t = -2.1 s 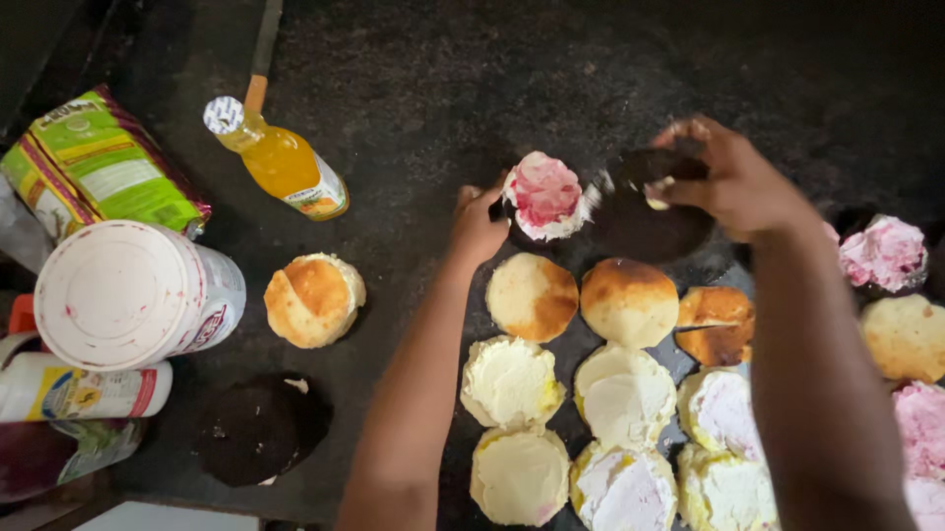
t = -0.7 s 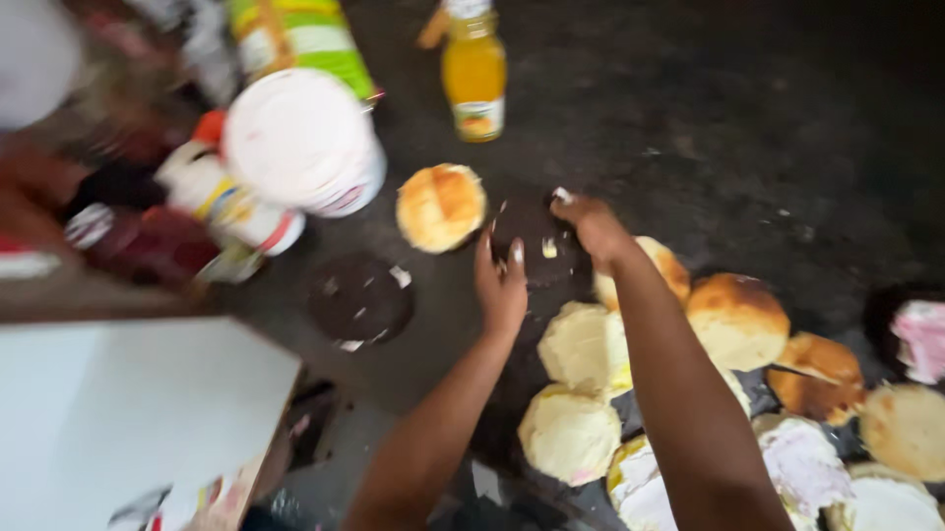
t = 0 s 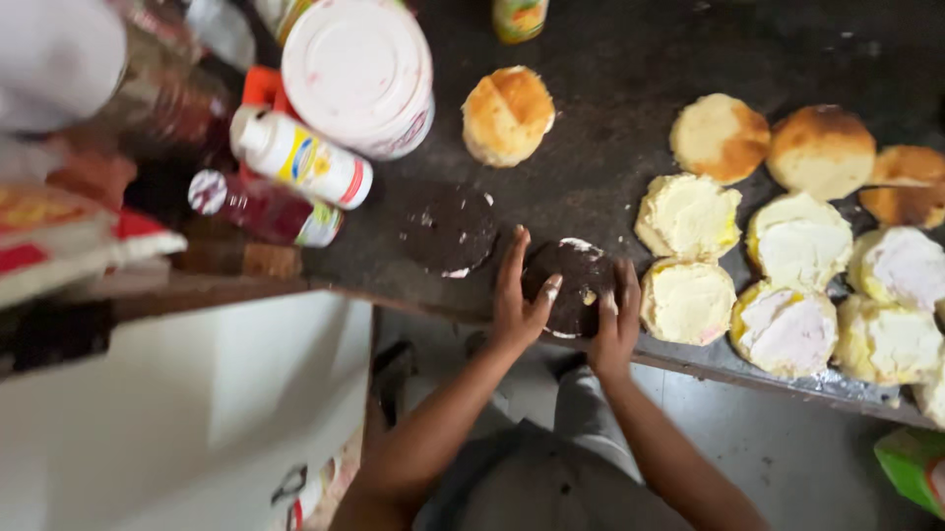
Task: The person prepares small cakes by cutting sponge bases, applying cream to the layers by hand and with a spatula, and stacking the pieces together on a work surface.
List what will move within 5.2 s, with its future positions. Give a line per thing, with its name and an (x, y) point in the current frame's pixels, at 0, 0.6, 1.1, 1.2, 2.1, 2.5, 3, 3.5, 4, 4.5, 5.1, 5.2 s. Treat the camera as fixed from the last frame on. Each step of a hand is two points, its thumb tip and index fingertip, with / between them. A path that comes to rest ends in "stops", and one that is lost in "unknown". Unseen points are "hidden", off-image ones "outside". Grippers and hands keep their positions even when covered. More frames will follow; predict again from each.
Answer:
chocolate sponge top with cream spot: (571, 286) (587, 280) (589, 277) (586, 268) (556, 279) (549, 283) (555, 284) (538, 267) (494, 261) (434, 231) (400, 268) (400, 268)
dark chocolate layered cake: (447, 229) (447, 229) (447, 229) (447, 229) (447, 229) (447, 229) (447, 229) (447, 229) (432, 208) (417, 172) stops
left hand: (552, 278)/(523, 238) (554, 258)/(556, 230) (571, 256)/(552, 216) (577, 275)/(549, 233) (535, 258)/(533, 233) (523, 265)/(522, 242) (537, 251)/(539, 224) (517, 258)/(502, 222) (415, 261)/(414, 247) (412, 235)/(404, 216) (597, 183)/(609, 180) (605, 172)/(616, 188)
right hand: (596, 294)/(608, 262) (613, 284)/(620, 250) (606, 285)/(626, 252) (610, 266)/(621, 235) (567, 270)/(586, 231) (536, 292)/(535, 248) (566, 283)/(586, 258) (568, 275)/(582, 243) (541, 254)/(541, 227) (476, 235)/(483, 204) (801, 326)/(834, 308) (819, 343)/(844, 327)

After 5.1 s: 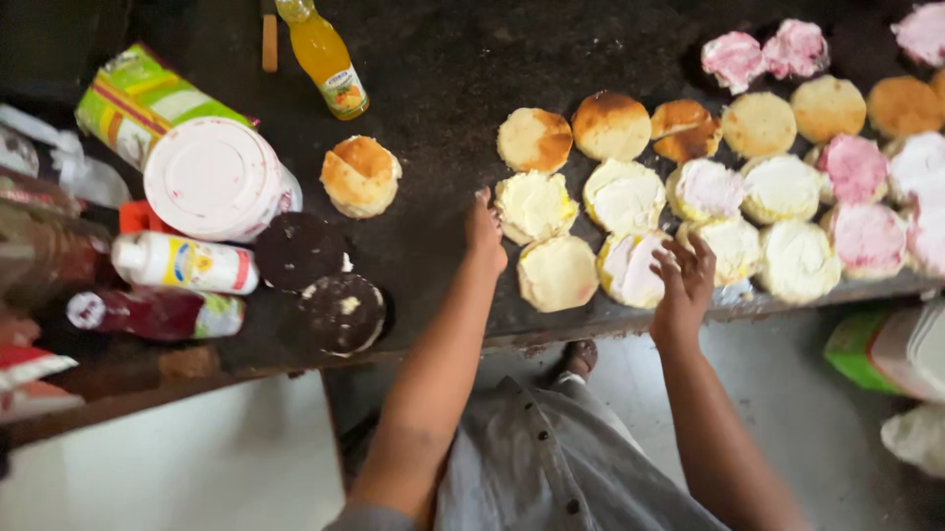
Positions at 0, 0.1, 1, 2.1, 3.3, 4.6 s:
half-browned golden sponge top: (534, 140) (534, 140) (534, 140) (479, 153) (507, 271) (506, 305)
sponge layer with yellowish cream: (534, 207) (543, 208) (500, 231) (495, 287) hidden hidden
left hand: (480, 194)/(491, 188) (487, 182)/(504, 192) (470, 206)/(503, 206) (452, 140)/(455, 143) (495, 266)/(491, 234) (519, 293)/(522, 262)
right hand: (668, 260)/(691, 236) (689, 269)/(707, 249) (606, 256)/(609, 235) (558, 254)/(561, 244) (533, 258)/(537, 240) (580, 310)/(575, 308)

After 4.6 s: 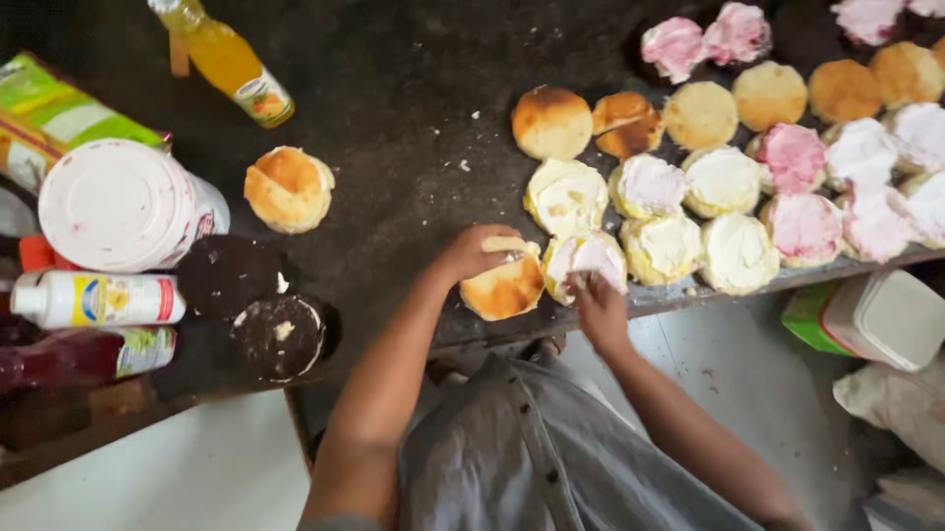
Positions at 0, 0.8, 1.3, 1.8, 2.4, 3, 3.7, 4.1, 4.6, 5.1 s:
half-browned golden sponge top: (502, 279) (499, 261) (486, 258) (480, 263) (469, 252) (470, 253) (467, 257) (480, 242) (475, 264) (474, 265)
left hand: (516, 267)/(519, 236) (492, 250)/(481, 218) (452, 242)/(450, 218) (457, 246)/(441, 219) (473, 255)/(456, 226) (473, 255)/(455, 222) (483, 259)/(457, 238) (481, 245)/(471, 215) (472, 264)/(424, 245) (457, 253)/(453, 227)
right hand: (578, 284)/(573, 282) (529, 271)/(540, 234) (526, 260)/(526, 228) (519, 263)/(526, 233) (500, 256)/(517, 219) (513, 251)/(517, 222) (507, 244)/(502, 215) (522, 246)/(528, 220) (533, 230)/(521, 201) (517, 259)/(515, 231)

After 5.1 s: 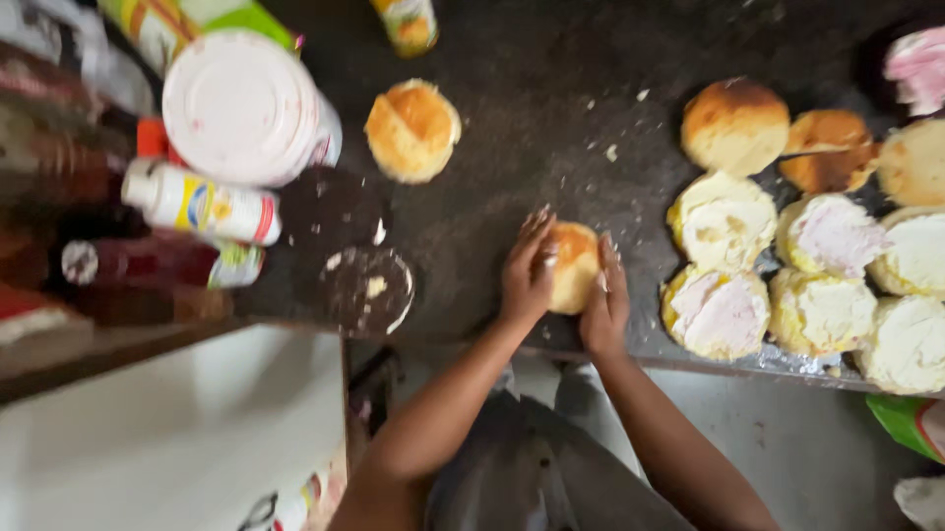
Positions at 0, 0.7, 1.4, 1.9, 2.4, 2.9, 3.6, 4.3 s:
golden layered cake with split top: (412, 130) (412, 130) (412, 130) (412, 130) (447, 155) (441, 156) (463, 158) (475, 166)
half-browned golden sponge top: (570, 267) (505, 220) (503, 204) (567, 181) (611, 187) (611, 187) (611, 187) (600, 189)
left hand: (543, 245)/(545, 217) (494, 260)/(507, 244) (495, 236)/(510, 223) (540, 224)/(538, 208) (469, 193)/(446, 188) (491, 173)/(479, 151) (500, 169)/(492, 153) (492, 224)/(490, 219)
right hand: (599, 268)/(604, 238) (561, 205)/(557, 185) (573, 242)/(567, 237) (619, 206)/(595, 196) (533, 162)/(525, 143) (540, 190)/(546, 162) (536, 180)/(538, 155) (649, 177)/(649, 163)

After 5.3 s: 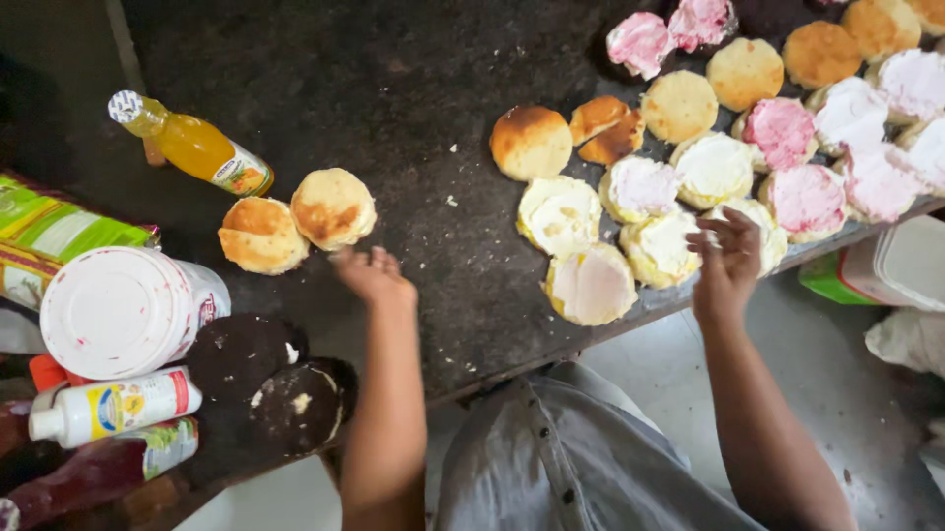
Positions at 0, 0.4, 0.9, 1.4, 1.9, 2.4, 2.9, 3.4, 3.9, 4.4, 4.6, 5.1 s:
sponge layer with white cream: (560, 215) (560, 225) (565, 217) (570, 216) (573, 211) (614, 219) (607, 203) (622, 214) (622, 214) (622, 214) (622, 214) hidden
golden sponge top with dark burnt edge: (530, 142) (530, 142) (530, 142) (530, 142) (530, 142) (530, 142) (530, 142) (530, 142) (513, 143) (520, 181) (568, 259) (575, 299)
left hand: (338, 249)/(354, 240) (503, 194)/(517, 202) (505, 185)/(526, 202) (488, 188)/(528, 198) (503, 163)/(539, 190) (577, 170)/(594, 218) (661, 203)/(627, 194) (621, 209)/(609, 222) (464, 181)/(464, 174) (476, 187)/(488, 193) (528, 275)/(520, 263) (533, 284)/(511, 260)
right hand: (700, 242)/(717, 216) (719, 224)/(737, 205) (745, 237)/(762, 220) (723, 241)/(739, 225) (732, 243)/(744, 224) (615, 222)/(576, 224) (595, 265)/(567, 263) (637, 302)/(629, 298) (514, 153)/(521, 97) (526, 183)/(506, 152) (560, 248)/(521, 224) (558, 289)/(540, 251)

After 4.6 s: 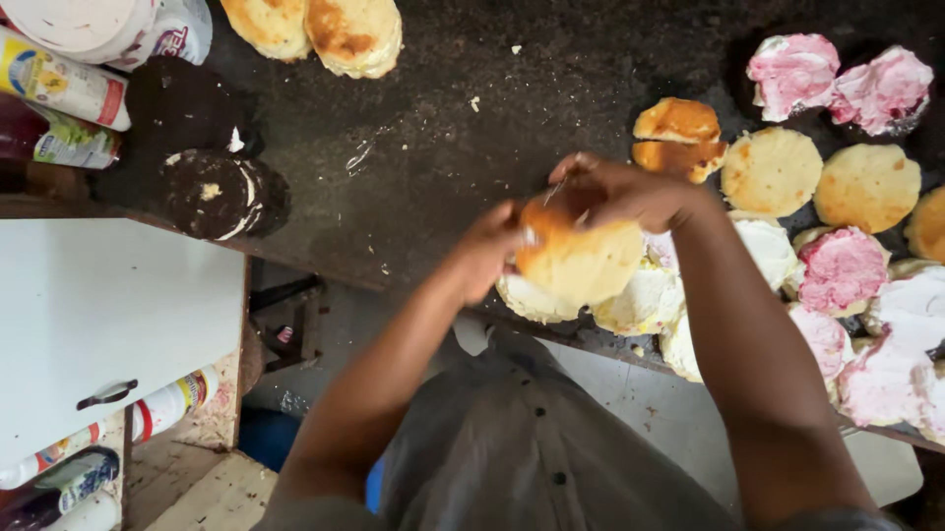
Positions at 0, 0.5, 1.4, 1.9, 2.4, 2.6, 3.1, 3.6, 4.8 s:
golden sponge top with dark burnt edge: (579, 245) (570, 355) (648, 449) (630, 444) (625, 415) (628, 420) (616, 397) (624, 370) (635, 366)
left hand: (535, 236)/(534, 218) (535, 247)/(525, 211) (579, 276)/(562, 232) (576, 295)/(573, 257) (572, 275)/(576, 239) (575, 267)/(569, 226) (567, 271)/(562, 231) (557, 258)/(548, 220) (568, 243)/(554, 202)
right hand: (581, 224)/(554, 177) (558, 265)/(560, 217) (620, 307)/(631, 270) (625, 310)/(637, 281) (617, 301)/(637, 269) (627, 300)/(646, 270) (608, 305)/(630, 266) (616, 290)/(622, 254) (633, 279)/(644, 250)

